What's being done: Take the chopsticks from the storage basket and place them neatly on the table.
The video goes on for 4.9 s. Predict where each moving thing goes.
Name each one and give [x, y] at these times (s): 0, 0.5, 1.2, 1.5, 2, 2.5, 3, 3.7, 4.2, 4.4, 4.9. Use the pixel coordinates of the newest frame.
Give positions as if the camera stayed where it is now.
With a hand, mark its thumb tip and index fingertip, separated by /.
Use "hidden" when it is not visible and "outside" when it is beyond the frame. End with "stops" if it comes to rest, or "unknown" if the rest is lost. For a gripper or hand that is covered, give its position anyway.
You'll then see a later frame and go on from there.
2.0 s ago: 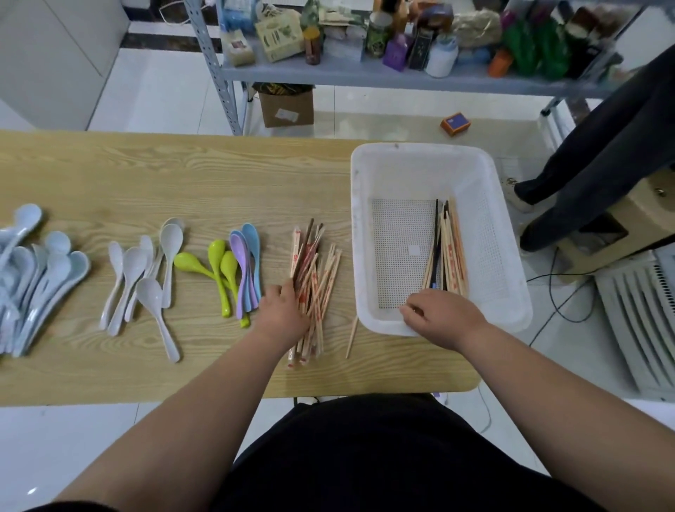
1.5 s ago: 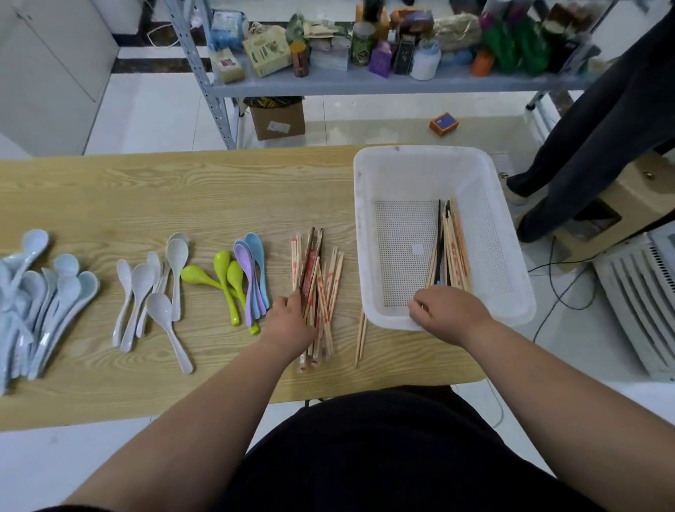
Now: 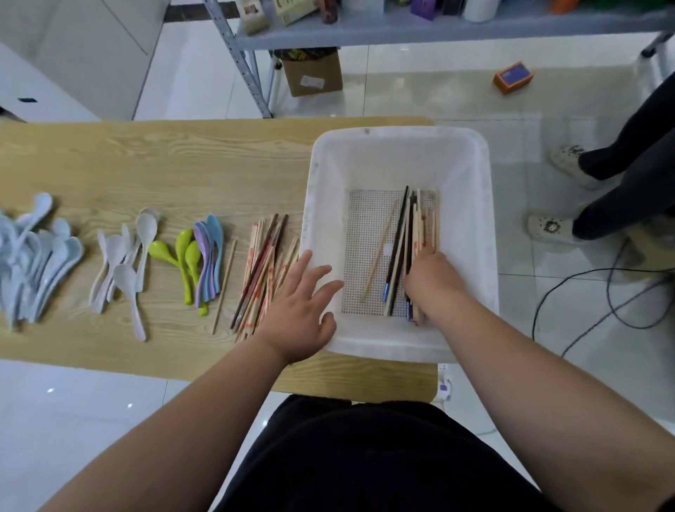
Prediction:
bunch of light wooden chopsticks: [419, 257] [418, 257] [259, 242] [295, 279] [281, 289] [288, 287] [288, 287] [288, 287] hidden hidden hidden
small bunch of red-printed wooden chopsticks: [435, 243] [435, 243] [435, 243] [435, 243] [435, 243] [425, 250] [422, 255] [420, 262] [417, 246] [388, 236] [278, 262]
left hand: [329, 312]/[337, 284] [329, 313]/[336, 285] [218, 344]/[230, 315] [214, 350]/[226, 317] [223, 346]/[235, 305] [249, 333]/[251, 303] [255, 326]/[253, 291] [254, 322]/[253, 289] [308, 319]/[319, 277] [291, 330]/[306, 292] [202, 374]/[224, 337]
right hand: [421, 276]/[429, 256] [420, 277]/[422, 270] [244, 256]/[253, 259] [284, 301]/[303, 272] [250, 314]/[265, 285] [368, 277]/[383, 257] [396, 271]/[425, 254] [412, 276]/[410, 277] [400, 265]/[406, 269] [363, 258]/[369, 264] [252, 281]/[270, 275]

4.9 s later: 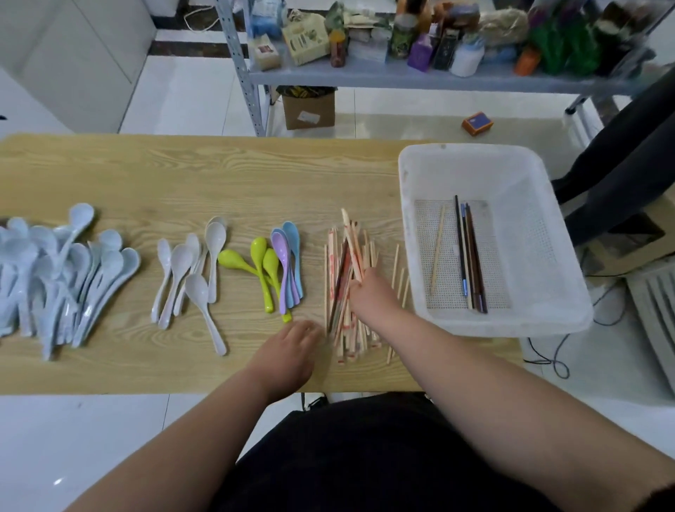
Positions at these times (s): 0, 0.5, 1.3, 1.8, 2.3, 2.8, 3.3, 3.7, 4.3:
small bunch of red-printed wooden chopsticks: [358, 266] [364, 274] [363, 261] [358, 252] stops
bunch of mostly dark chopsticks: [469, 257] [469, 257] [469, 257] [469, 257] [470, 254] [446, 255] [449, 257] [453, 262] [445, 215]
pile of wooden chopsticks: [346, 290] [346, 290] [347, 266] [351, 261] stops
left hand: [299, 382]/[313, 342] [299, 373]/[315, 334] [330, 339]/[354, 318] [330, 334]/[345, 312] [445, 284]/[433, 249] [445, 292]/[442, 257] [444, 288]/[440, 259] [448, 287]/[438, 256] [365, 318]/[356, 283]
right hand: [357, 279]/[364, 274] [368, 304]/[371, 272] [368, 288]/[372, 260] [380, 280]/[370, 268] [465, 265]/[479, 259] [440, 261]/[454, 239] [460, 275]/[460, 269] [470, 280]/[463, 276] [440, 225]/[439, 232]

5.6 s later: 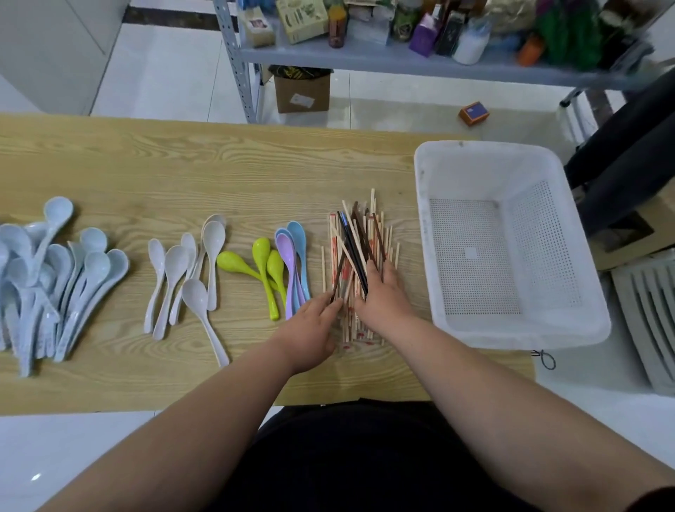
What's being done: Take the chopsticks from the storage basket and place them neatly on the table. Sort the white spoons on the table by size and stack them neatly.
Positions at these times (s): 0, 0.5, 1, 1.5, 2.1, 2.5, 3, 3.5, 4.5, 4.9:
left hand: [330, 335]/[336, 293] [346, 320]/[345, 279] [363, 324]/[348, 282] [379, 354]/[366, 321] outside outside outside outside outside outside
right hand: [357, 294]/[372, 259] [413, 308]/[400, 289] [474, 335]/[467, 329] [473, 341]/[464, 333] [282, 465]/[264, 451] [121, 511]/[102, 506] outside outside outside outside

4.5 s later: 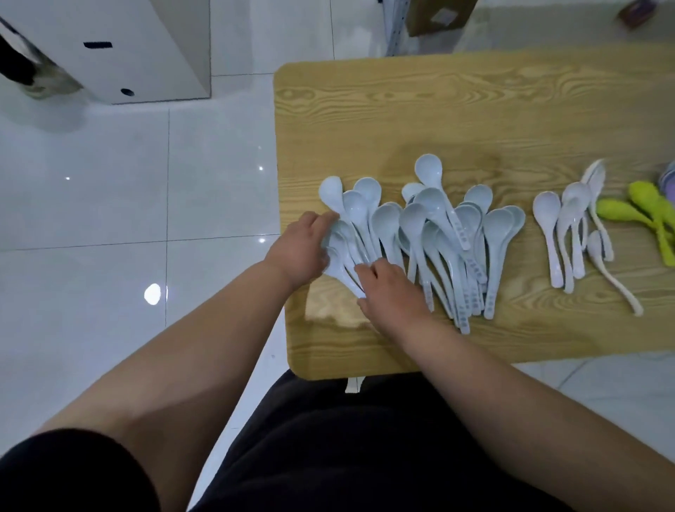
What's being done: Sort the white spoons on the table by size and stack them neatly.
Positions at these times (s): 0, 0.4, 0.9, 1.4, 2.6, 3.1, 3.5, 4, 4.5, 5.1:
stack of pale blue-white spoons: [346, 266] [335, 281] [354, 283] [444, 209] [403, 116] [401, 116] [407, 113] stops
stack of pale blue-white spoons: [443, 222] [443, 222] [443, 222] [443, 222] [443, 222] [443, 222] [443, 222] [434, 227] [448, 231] [504, 214]
left hand: [319, 254]/[331, 214] [313, 275]/[322, 256] [319, 279]/[327, 267] [429, 207]/[419, 193] [381, 114]/[377, 92] [385, 118]/[374, 85] [380, 131]/[369, 103] [417, 214]/[411, 193] [435, 205]/[425, 204] [442, 194]/[443, 184]
right hand: [362, 294]/[359, 268] [358, 302]/[358, 285] [377, 304]/[388, 306] [477, 221]/[472, 214] [431, 120]/[429, 96] [430, 124]/[431, 94] [445, 135]/[442, 112] [447, 231]/[453, 205] [466, 232]/[461, 221] [574, 203]/[569, 193]

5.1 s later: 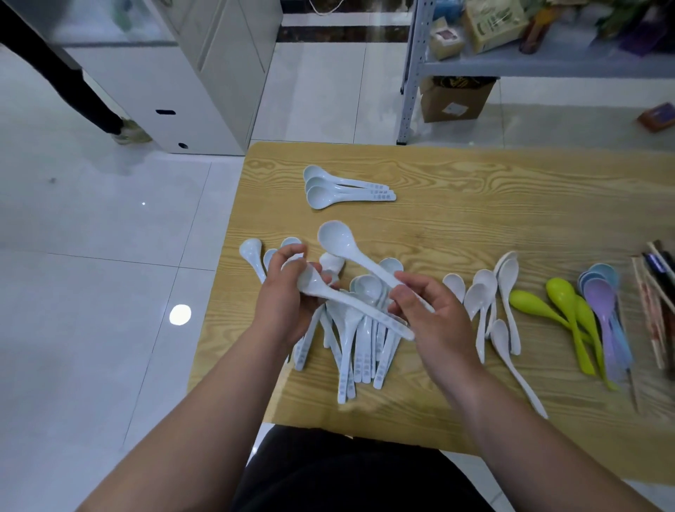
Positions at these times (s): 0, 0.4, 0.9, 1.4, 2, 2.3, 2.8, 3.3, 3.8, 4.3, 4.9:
stack of pale blue-white spoons: [356, 285] [326, 307] [265, 347] [262, 331] [341, 227] [344, 217] [342, 207] [338, 214] [338, 221] [337, 209] [339, 206]
left hand: [307, 259]/[310, 251] [283, 253]/[298, 261] [241, 294]/[253, 289] [240, 326]/[250, 304] [310, 223]/[316, 206] [317, 220]/[318, 208] [319, 202]/[314, 202] [328, 216]/[314, 204] [324, 222]/[312, 213] [324, 210]/[322, 183] [331, 214]/[323, 185]
right hand: [400, 284]/[395, 275] [366, 307]/[360, 310] [287, 373]/[284, 386] [292, 343]/[297, 336] [355, 235]/[360, 227] [363, 226]/[366, 214] [358, 217]/[360, 201] [351, 219]/[360, 207] [350, 226]/[361, 214] [350, 214]/[355, 192] [347, 209]/[357, 189]

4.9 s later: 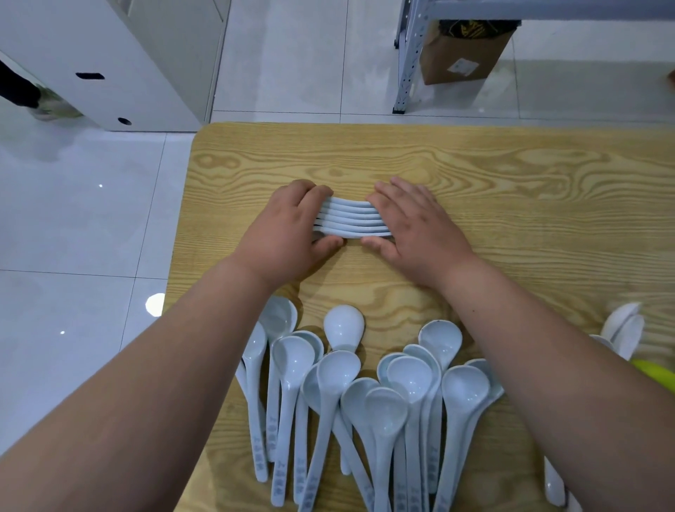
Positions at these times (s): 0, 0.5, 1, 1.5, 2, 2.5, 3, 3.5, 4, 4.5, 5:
stack of pale blue-white spoons: [253, 389] [253, 389] [253, 389] [253, 389] [220, 396] [216, 414] outside outside outside outside outside
left hand: [337, 242]/[321, 194] [342, 235]/[317, 185] [346, 246]/[327, 187] [214, 309]/[206, 269] [227, 335]/[224, 299] [224, 348]/[222, 345] [143, 444]/[159, 439] [52, 464]/[121, 448] outside/[95, 468] outside [190, 468]/[229, 432]
right hand: [364, 235]/[373, 196] [363, 236]/[376, 182] [361, 246]/[375, 178] [350, 342]/[349, 312] [291, 428]/[315, 380] [316, 431]/[329, 383] outside outside outside outside outside/[340, 477]

